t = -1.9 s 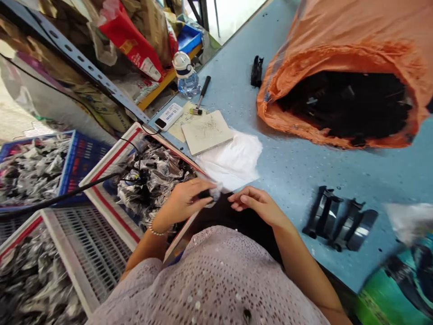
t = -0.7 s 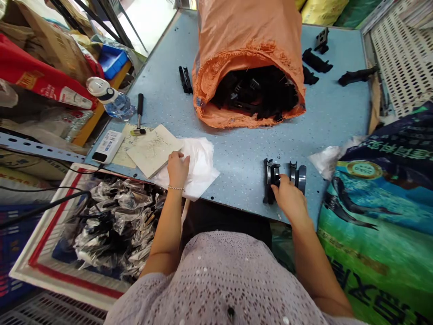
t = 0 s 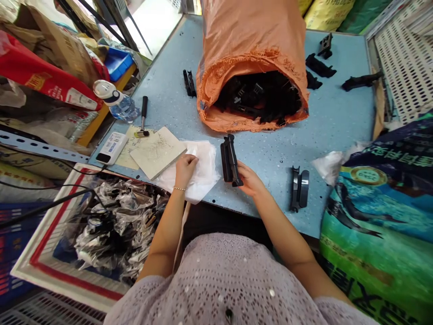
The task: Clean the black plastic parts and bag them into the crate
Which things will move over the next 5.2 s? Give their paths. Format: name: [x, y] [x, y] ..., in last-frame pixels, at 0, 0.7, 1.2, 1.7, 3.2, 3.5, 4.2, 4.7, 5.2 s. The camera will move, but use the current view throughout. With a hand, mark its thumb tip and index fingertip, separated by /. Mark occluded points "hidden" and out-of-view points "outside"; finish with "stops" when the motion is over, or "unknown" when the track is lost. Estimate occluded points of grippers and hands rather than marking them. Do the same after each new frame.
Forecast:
black plastic part: [231, 161] [209, 156] [213, 167] [199, 172] hidden hidden hidden hidden hidden
black plastic part: [300, 189] [300, 189] [300, 189] [300, 189] [300, 189] [300, 189] [300, 189] [267, 181] [258, 176]
left hand: [194, 160]/[195, 162] [182, 162]/[187, 151] [180, 169]/[181, 151] [179, 170]/[183, 151] [90, 207]/[89, 201] [133, 189]/[131, 185] [199, 172]/[190, 162] [210, 178]/[205, 168] [197, 162]/[197, 164]
right hand: [227, 168]/[223, 162] [206, 164]/[203, 161] [211, 174]/[205, 166] [201, 177]/[200, 169] [210, 195]/[210, 194] [223, 193]/[223, 192] [310, 190]/[311, 178] [274, 187]/[274, 181] [255, 190]/[261, 183]

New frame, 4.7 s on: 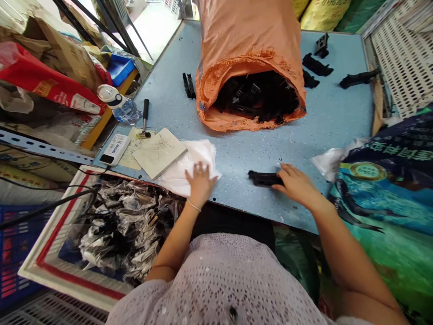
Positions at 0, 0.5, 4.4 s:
black plastic part: [266, 179] [257, 174] hidden
left hand: [210, 177]/[205, 168] [197, 162]/[197, 164] unknown
right hand: [273, 185]/[274, 179] [255, 189]/[260, 181] [272, 114]/[274, 110]

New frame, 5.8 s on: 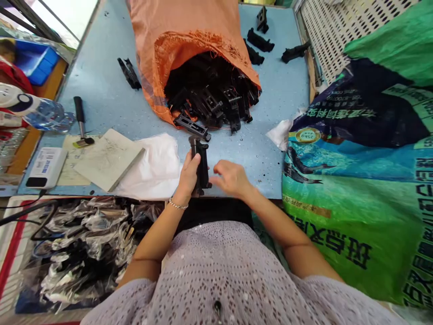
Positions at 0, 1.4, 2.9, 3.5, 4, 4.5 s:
black plastic part: [200, 165] [216, 176] stops
black plastic part: hidden hidden [202, 173] [219, 165] stops
black plastic part: hidden hidden [195, 104] [188, 163] [198, 174] [204, 164]
black plastic part: hidden hidden hidden [204, 114] [207, 112] [202, 144]
right hand: [205, 174]/[210, 176] [200, 142]/[202, 143] [196, 111]/[198, 112] [191, 146]/[196, 155] [207, 118]/[205, 115] [205, 137]/[200, 154]

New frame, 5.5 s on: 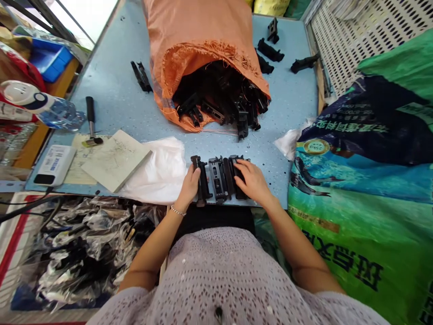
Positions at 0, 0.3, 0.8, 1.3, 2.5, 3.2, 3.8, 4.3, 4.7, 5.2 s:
black plastic part: [217, 179] [217, 179] [217, 179] [217, 179] [194, 177] [161, 144] [152, 145] [170, 169] [161, 167] [82, 262]
black plastic part: [200, 181] [202, 176] [205, 164] [168, 154] hidden hidden hidden hidden hidden hidden
small clear plastic bag: hidden hidden hidden hidden hidden hidden hidden hidden [162, 160] [102, 245]
left hand: [194, 166]/[196, 165] [191, 168]/[194, 163] [166, 164]/[164, 168] [150, 169]/[152, 156] [100, 222]/[102, 224] [159, 161]/[150, 162] [154, 165]/[157, 155] [144, 170]/[143, 152] [163, 187]/[166, 170] [83, 261]/[89, 248]
right hand: [233, 177]/[229, 165] [216, 190]/[214, 171] [201, 173]/[199, 169] [170, 163]/[165, 168] [207, 174]/[200, 166] [168, 149]/[167, 151] [161, 152]/[161, 154] [176, 171]/[182, 173] [172, 166]/[174, 165] [188, 198]/[180, 197]

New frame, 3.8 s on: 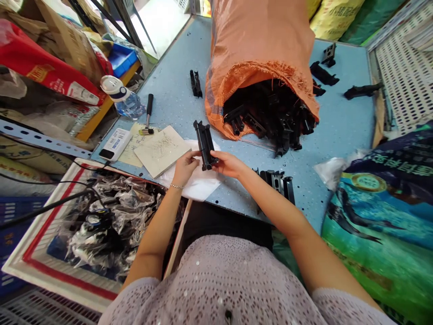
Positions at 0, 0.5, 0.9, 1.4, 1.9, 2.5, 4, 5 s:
black plastic part: [278, 184] [278, 184] [278, 184] [278, 184] [278, 184] [278, 184] [260, 178] [211, 154]
black plastic part: [266, 181] [266, 181] [266, 181] [266, 181] [246, 190] [219, 167] hidden hidden
black plastic part: [205, 145] [211, 170] [210, 166] [140, 231] hidden hidden hidden hidden
small clear plastic bag: hidden hidden [206, 160] [143, 222] hidden hidden hidden hidden
left hand: [193, 162]/[197, 154] [183, 165]/[186, 149] [199, 185]/[208, 170] [128, 230]/[133, 221] unknown
right hand: [205, 152]/[204, 154] [213, 173]/[216, 176] [214, 167]/[214, 167] [226, 202]/[217, 198] [249, 189]/[246, 181] [224, 173]/[222, 172] [259, 188]/[261, 178] [212, 170]/[208, 159]

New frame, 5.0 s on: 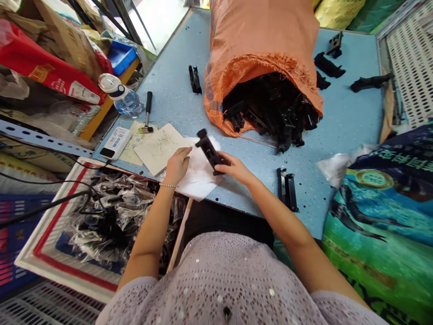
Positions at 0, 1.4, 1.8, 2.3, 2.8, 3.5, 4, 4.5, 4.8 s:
black plastic part: [288, 190] [283, 191] [238, 156] [217, 141] [210, 148] [203, 172] [212, 170] [206, 165] [175, 198]
small clear plastic bag: hidden hidden hidden hidden hidden hidden hidden [205, 163] [182, 191]
left hand: [183, 157]/[188, 150] [150, 201]/[148, 204] [207, 159]/[206, 160] [199, 159]/[193, 157] [190, 159]/[195, 157] [181, 174]/[185, 164] [177, 173]/[184, 167] [204, 191]/[212, 175] [177, 207]/[180, 198]
right hand: [211, 168]/[208, 156] [285, 199]/[283, 194] [235, 167]/[232, 161] [212, 151]/[209, 151] [207, 156]/[209, 154] [207, 178]/[204, 168] [213, 179]/[212, 175] [207, 175]/[207, 164] [205, 198]/[201, 192]

